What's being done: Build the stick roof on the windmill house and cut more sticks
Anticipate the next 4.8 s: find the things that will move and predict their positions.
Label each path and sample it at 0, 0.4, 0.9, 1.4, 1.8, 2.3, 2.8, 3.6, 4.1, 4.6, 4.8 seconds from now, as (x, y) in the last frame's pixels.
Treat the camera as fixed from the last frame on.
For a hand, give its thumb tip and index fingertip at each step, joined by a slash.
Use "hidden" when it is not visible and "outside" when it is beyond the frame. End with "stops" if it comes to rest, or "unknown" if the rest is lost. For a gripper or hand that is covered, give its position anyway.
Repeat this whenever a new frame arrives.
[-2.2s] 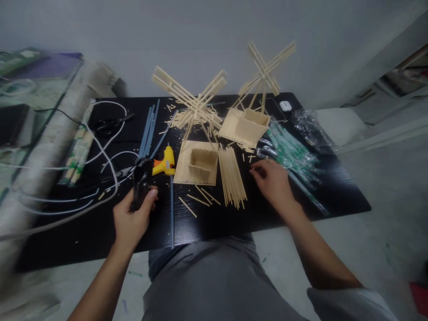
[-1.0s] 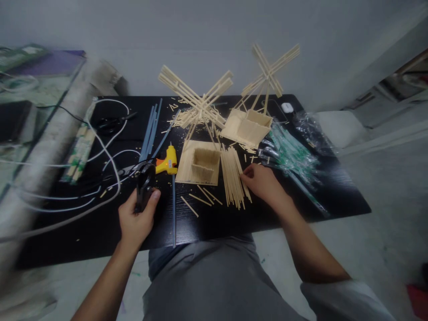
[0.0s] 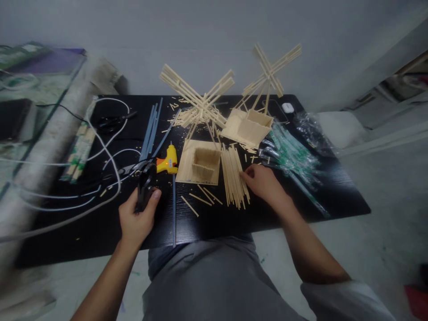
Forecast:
black cutting pliers: (145, 185) (146, 184) (144, 184) (170, 183) (181, 187) (186, 199) (191, 201) stops
long wooden stick: hidden hidden (246, 184) (209, 211) (202, 204) (209, 192) (214, 192) (214, 193) (215, 195) (213, 191) (212, 192)
left hand: (158, 193)/(155, 192) (159, 193)/(155, 193) (159, 191)/(155, 192) (187, 195)/(184, 195) (195, 200)/(194, 203) (181, 208)/(180, 199) (184, 211)/(183, 203) (183, 210)/(183, 209) (178, 211)/(179, 214) (180, 208)/(181, 207) (179, 211)/(182, 207)
right hand: (242, 172)/(243, 176) (242, 173)/(244, 177) (243, 173)/(244, 178) (217, 224)/(219, 224) (206, 215)/(206, 213) (205, 198)/(205, 201) (203, 196)/(206, 204) (204, 195)/(212, 211) (205, 195)/(211, 213) (201, 197)/(207, 201) (203, 196)/(206, 204)

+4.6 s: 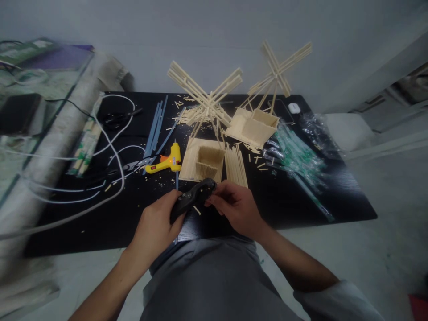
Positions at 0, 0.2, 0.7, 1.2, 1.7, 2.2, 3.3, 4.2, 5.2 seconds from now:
black cutting pliers: (193, 198) (192, 199) (193, 199) (193, 197) (193, 198) (188, 196) (195, 197) (150, 178) (109, 172)
long wooden stick: (216, 190) (216, 191) (217, 192) (218, 192) (221, 195) (229, 193) (236, 194) (261, 156) (175, 194)
left hand: (183, 206)/(184, 205) (182, 208)/(184, 205) (180, 209)/(181, 211) (182, 208)/(184, 207) (182, 209)/(184, 208) (182, 206)/(179, 210) (178, 207)/(181, 193) (167, 187)/(162, 196) (150, 184)/(148, 185)
right hand: (205, 195)/(210, 200) (206, 195)/(209, 203) (208, 193)/(209, 205) (207, 192)/(207, 203) (209, 192)/(208, 205) (212, 197)/(216, 195) (216, 194)/(209, 194) (262, 158)/(256, 155) (210, 205)/(207, 202)

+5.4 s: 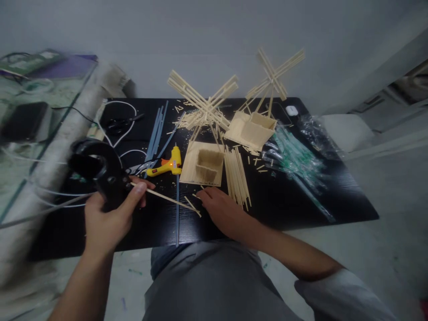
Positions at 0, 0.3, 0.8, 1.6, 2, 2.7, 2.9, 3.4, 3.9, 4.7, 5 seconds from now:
black cutting pliers: (104, 173) (125, 167) (187, 162) (190, 171) (186, 175) (172, 195) (183, 195) (187, 197) (186, 196) (176, 204) (180, 207)
long wooden stick: (166, 198) (169, 191) (196, 188) (195, 189) (197, 191) (194, 185) (193, 183) (192, 184) (192, 183) (192, 206) (198, 211)
left hand: (145, 183)/(143, 188) (157, 179)/(153, 182) (192, 174)/(189, 172) (192, 180)/(191, 174) (192, 185)/(192, 179) (156, 205)/(159, 190) (162, 206)/(167, 190) (164, 204)/(169, 195) (158, 203)/(165, 198) (176, 204)/(167, 216) (182, 206)/(169, 219)
right hand: (208, 202)/(198, 203) (211, 198)/(198, 197) (195, 196)/(193, 195) (196, 197)/(196, 198) (197, 199)/(194, 194) (197, 199)/(194, 184) (201, 198)/(194, 184) (202, 196)/(195, 184) (200, 198)/(195, 185) (200, 219)/(188, 195) (193, 223)/(186, 198)

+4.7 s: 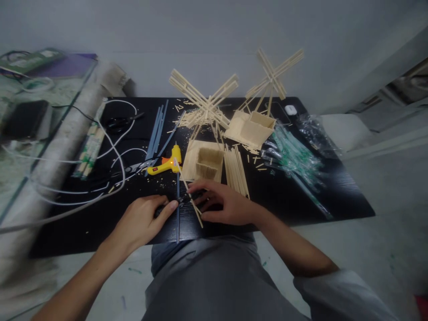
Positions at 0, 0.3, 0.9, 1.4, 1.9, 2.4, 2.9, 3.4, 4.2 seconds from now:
black cutting pliers: (177, 202) (180, 205) (158, 174) (165, 165) (197, 183) (196, 182) (178, 187) (186, 193) (187, 194)
long wooden stick: (193, 203) (198, 208) (189, 201) (186, 193) hidden hidden hidden hidden hidden
short wooden stick: hidden hidden (215, 189) (209, 201) (208, 198) hidden hidden hidden hidden
left hand: (177, 201)/(168, 213) (183, 204)/(170, 216) (173, 184)/(171, 185) (182, 180)/(178, 183) (193, 190)/(195, 184) (193, 190)/(193, 187) (175, 193)/(175, 184) (169, 202)/(171, 185) (160, 200)/(166, 197)
right hand: (201, 216)/(189, 192) (194, 220)/(187, 196) (197, 229)/(184, 212) (203, 206)/(199, 187) (195, 191)/(193, 188) (195, 193)/(195, 194) (196, 195)/(194, 179) (200, 193)/(196, 176) (200, 194)/(197, 181)

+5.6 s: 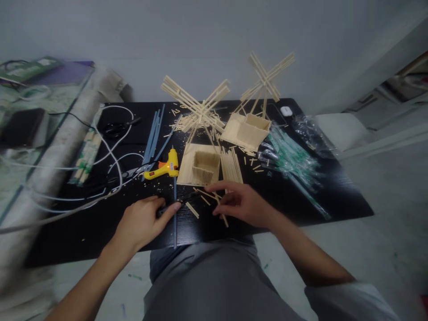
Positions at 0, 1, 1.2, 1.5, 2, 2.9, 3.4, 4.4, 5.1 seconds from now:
black cutting pliers: (167, 208) (172, 195) (173, 193) (172, 193) (173, 192) (179, 161) (176, 161) (190, 173) (193, 175)
long wooden stick: (222, 212) (203, 194) (203, 196) hidden hidden hidden hidden hidden hidden
short wooden stick: hidden hidden hidden (211, 192) (212, 191) (201, 162) (209, 159) (208, 183) (209, 185)
left hand: (178, 203)/(163, 216) (167, 199)/(161, 213) (167, 197)/(162, 211) (168, 199)/(162, 211) (167, 198)/(164, 205) (190, 171)/(186, 176) (187, 170)/(185, 173) (181, 177)/(182, 167) (183, 180)/(182, 172)
right hand: (217, 209)/(208, 189) (197, 202)/(191, 191) (202, 197)/(197, 194) (212, 202)/(208, 200) (210, 199)/(210, 203) (205, 175)/(214, 168) (208, 163)/(212, 164) (204, 174)/(203, 181) (204, 175)/(205, 187)

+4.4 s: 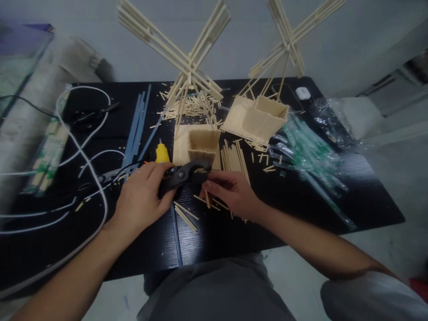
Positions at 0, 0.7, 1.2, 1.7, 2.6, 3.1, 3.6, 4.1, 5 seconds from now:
black cutting pliers: (184, 176) (188, 178) (188, 177) (187, 179) (187, 177) (187, 177) (187, 178) (166, 164) (167, 162)
short wooden stick: (207, 196) (209, 198) (209, 197) (209, 196) (210, 195) (211, 192) (211, 193) (200, 187) (191, 199)
left hand: (171, 183)/(173, 169) (175, 185)/(174, 174) (173, 186)/(173, 176) (172, 186)/(171, 181) (173, 185)/(173, 174) (173, 184)/(175, 174) (172, 185)/(173, 176) (172, 173)/(168, 180) (172, 172)/(162, 186)
right hand: (201, 184)/(200, 191) (201, 186)/(203, 200) (200, 184)/(204, 197) (200, 184)/(202, 197) (202, 183)/(204, 195) (203, 183)/(202, 192) (204, 182)/(200, 190) (199, 193)/(190, 179) (190, 218)/(197, 213)

